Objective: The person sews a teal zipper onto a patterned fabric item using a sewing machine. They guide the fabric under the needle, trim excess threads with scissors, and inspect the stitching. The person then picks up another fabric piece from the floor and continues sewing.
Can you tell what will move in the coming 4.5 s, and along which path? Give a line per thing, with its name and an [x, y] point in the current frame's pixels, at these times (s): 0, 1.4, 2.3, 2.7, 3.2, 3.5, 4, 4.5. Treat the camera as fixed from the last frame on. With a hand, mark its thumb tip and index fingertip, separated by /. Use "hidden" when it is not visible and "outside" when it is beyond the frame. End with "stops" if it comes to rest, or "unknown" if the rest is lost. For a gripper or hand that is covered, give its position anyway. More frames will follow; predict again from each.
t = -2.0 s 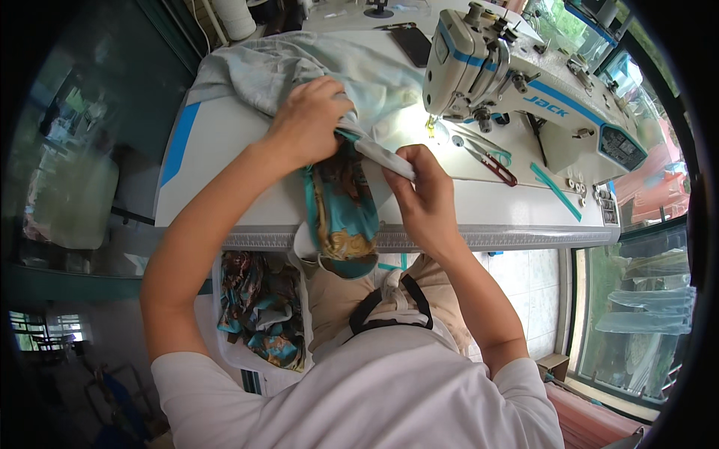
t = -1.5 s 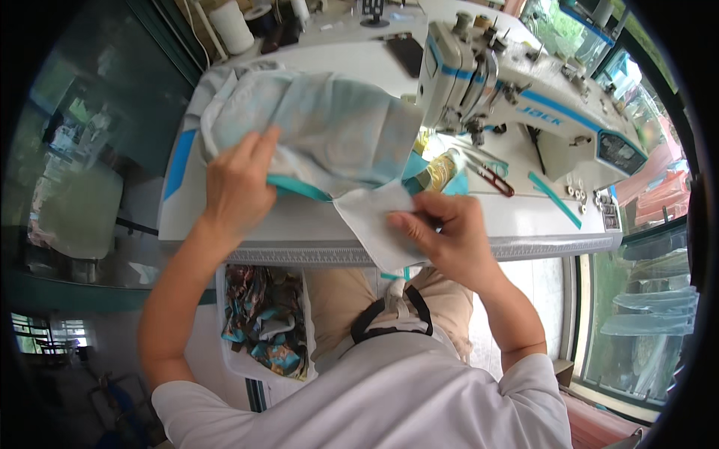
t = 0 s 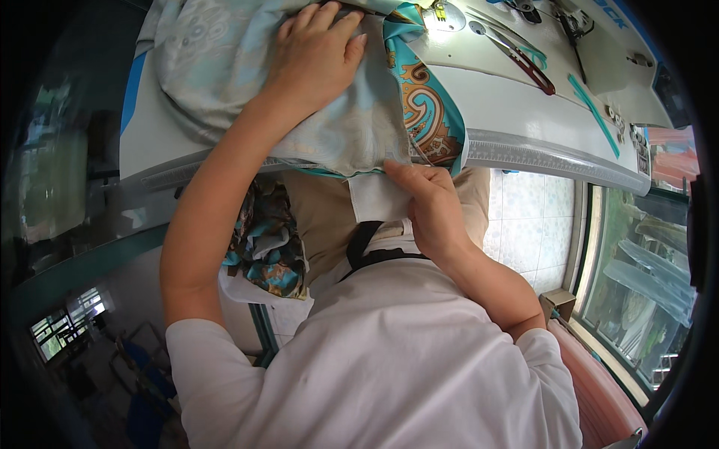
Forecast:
teal and gold patterned satin garment with zipper: [309, 107] [310, 56] [240, 28] [334, 145] [345, 124] [350, 122] [352, 119] [348, 111]
metal tweezers: [501, 26] [501, 26] [501, 26] [501, 26] [501, 26] [493, 24] [480, 22] [484, 51]
left hand: [355, 39]/[350, 14] [373, 161]/[376, 158] unknown
right hand: [392, 152]/[390, 191] [390, 181]/[416, 194] [229, 172]/[257, 161] [440, 239]/[436, 257] [514, 30]/[524, 31] [504, 28]/[514, 35] [491, 42]/[504, 49] [524, 30]/[524, 31]

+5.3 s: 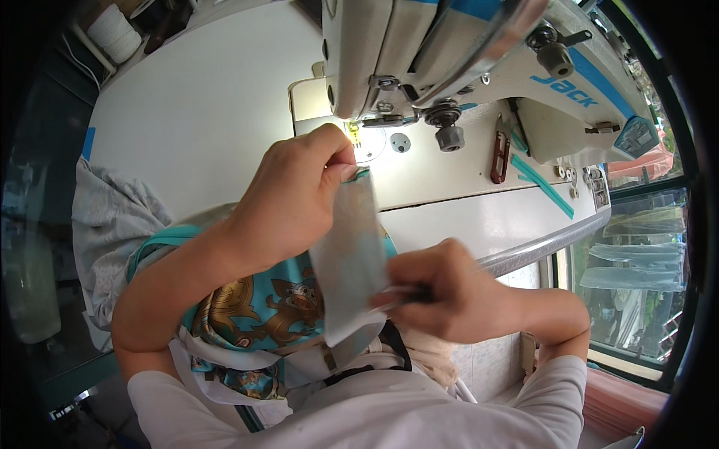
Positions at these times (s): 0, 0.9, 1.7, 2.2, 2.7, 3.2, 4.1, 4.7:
teal and gold patterned satin garment with zipper: [270, 292] [272, 290] [277, 283] [275, 283] [285, 303] [282, 297] stops
metal tweezers: [402, 295] [385, 185] [384, 159] [378, 153] [382, 147] [377, 140] [377, 140] [416, 140]
left hand: [347, 163]/[341, 160] [347, 171]/[342, 164] [342, 169]/[339, 169] [331, 156]/[336, 147] [350, 218]/[350, 158] [351, 207]/[347, 150] [346, 206]/[348, 150] [343, 204]/[349, 150]
right hand: [387, 307]/[413, 299] [377, 185]/[373, 167] [399, 165]/[403, 158] [394, 160]/[411, 161] [393, 150]/[415, 154] [409, 152]/[414, 151] [401, 150]/[410, 143] [421, 140]/[416, 133]

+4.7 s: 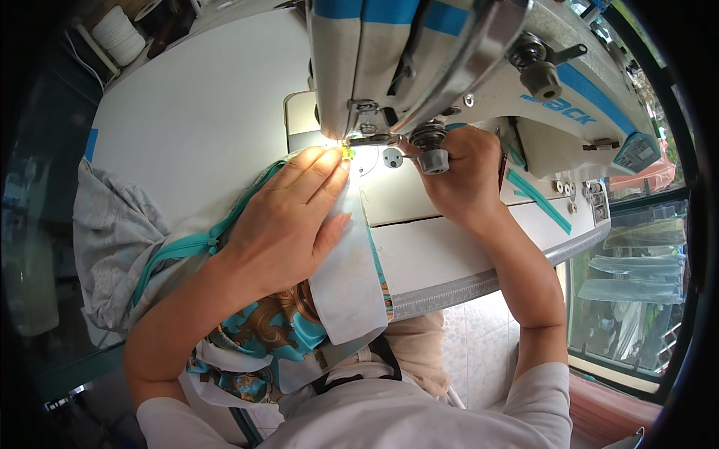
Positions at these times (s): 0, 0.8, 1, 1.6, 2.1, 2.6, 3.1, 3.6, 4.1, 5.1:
teal and gold patterned satin garment with zipper: [275, 305] [271, 308] [271, 308] [270, 306] [246, 284] [263, 290] [250, 286] [272, 271] [294, 312] [331, 395]
metal tweezers: [411, 156] [395, 147] [383, 154] [392, 143] [422, 139] stops
right hand: [417, 155]/[412, 148] [409, 160]/[420, 163] [409, 157]/[421, 165] [412, 150]/[414, 150] [384, 334]/[382, 330] [277, 374]/[275, 333] [337, 413]/[327, 373] [369, 403]/[364, 401] [357, 383]/[351, 386] [346, 445]/[342, 437]

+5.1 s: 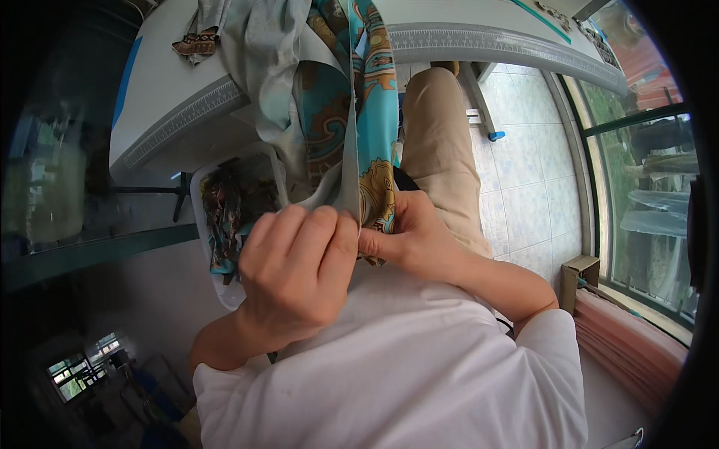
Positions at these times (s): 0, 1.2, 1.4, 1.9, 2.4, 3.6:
teal and gold patterned satin garment with zipper: [320, 101] [350, 125] [352, 125] [349, 126] [347, 113] [289, 42]
left hand: [342, 245]/[345, 216] [381, 242]/[390, 231] [382, 242]/[390, 233] [388, 242]/[391, 232] [395, 240]/[405, 245] [226, 56]/[245, 20]
right hand: [346, 239]/[344, 236] [402, 227]/[394, 231] [402, 229]/[394, 232] [404, 234]/[394, 235] [436, 248]/[410, 232] [405, 208]/[406, 198]

